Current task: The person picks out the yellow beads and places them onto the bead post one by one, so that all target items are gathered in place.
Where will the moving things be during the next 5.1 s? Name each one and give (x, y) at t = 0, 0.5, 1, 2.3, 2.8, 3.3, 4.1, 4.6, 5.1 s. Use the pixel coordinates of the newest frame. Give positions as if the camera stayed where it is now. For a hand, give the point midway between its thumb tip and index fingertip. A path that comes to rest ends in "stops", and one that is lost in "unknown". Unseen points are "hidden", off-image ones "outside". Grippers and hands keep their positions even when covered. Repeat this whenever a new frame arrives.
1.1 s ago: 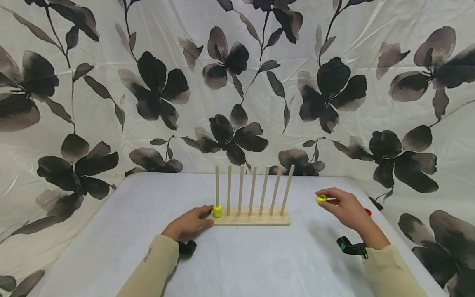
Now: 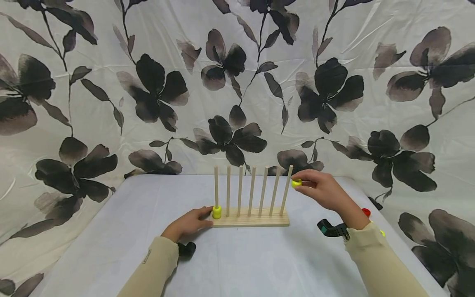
yellow bead: (297, 182) (284, 178) (270, 170) (236, 161) (224, 160) (219, 161) (216, 164) (216, 165) (217, 205)
right hand: (286, 184) (275, 179) (261, 172) (228, 162) (216, 161) (210, 163) (207, 165) stops

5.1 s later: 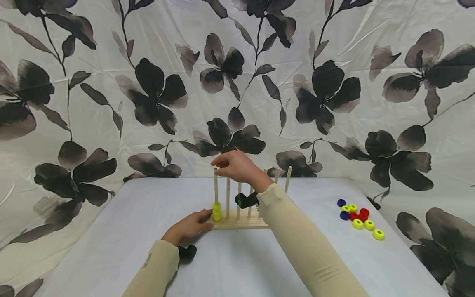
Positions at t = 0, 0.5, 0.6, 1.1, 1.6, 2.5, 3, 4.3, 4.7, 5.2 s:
right hand: (207, 168) (210, 168) (212, 167) (228, 166) (254, 163) (298, 175) (311, 188) (334, 212) (339, 216) (340, 218)

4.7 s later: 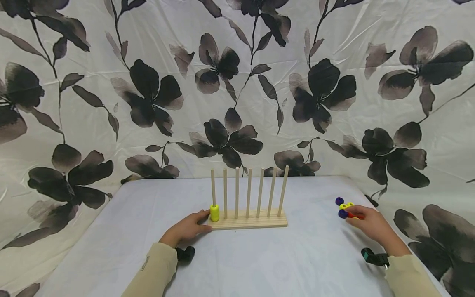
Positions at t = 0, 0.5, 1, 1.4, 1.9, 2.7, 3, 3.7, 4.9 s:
yellow bead: hidden hidden (352, 220) (348, 224) (345, 224) (331, 215) (324, 212) (309, 201) (280, 184)
right hand: (336, 214) (338, 217) (338, 218) (337, 221) (335, 223) (318, 215) (312, 211) (298, 200) (271, 184)

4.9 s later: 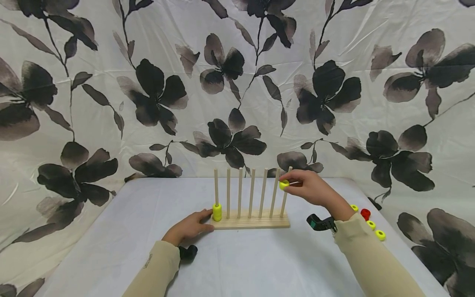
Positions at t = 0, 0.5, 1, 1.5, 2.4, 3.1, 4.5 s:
yellow bead: (284, 184) (273, 177) (261, 172) (249, 166) (228, 163) (218, 163) (217, 204)
right hand: (274, 185) (262, 178) (253, 173) (241, 167) (219, 164) (210, 164) (209, 168)

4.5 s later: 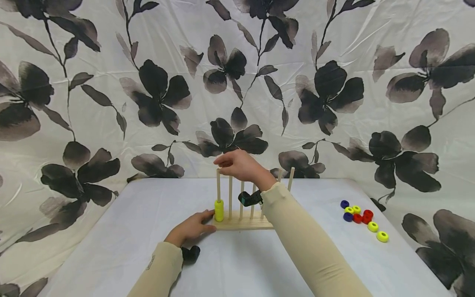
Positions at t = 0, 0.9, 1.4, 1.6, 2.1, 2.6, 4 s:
right hand: (211, 167) (231, 162) (254, 160) (265, 160) (285, 169) (300, 179) (338, 205)

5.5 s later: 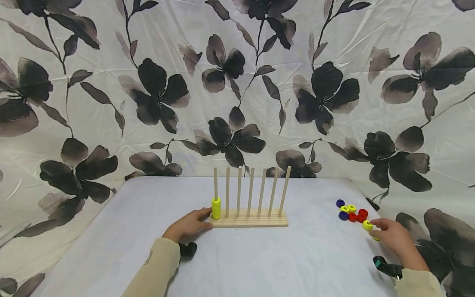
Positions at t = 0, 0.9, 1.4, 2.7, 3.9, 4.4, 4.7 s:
yellow bead: (376, 238) (375, 233) (371, 231) (336, 216) (305, 205) (294, 203) (291, 203)
right hand: (361, 227) (364, 234) (360, 231) (325, 216) (294, 204) (284, 202) (281, 203)

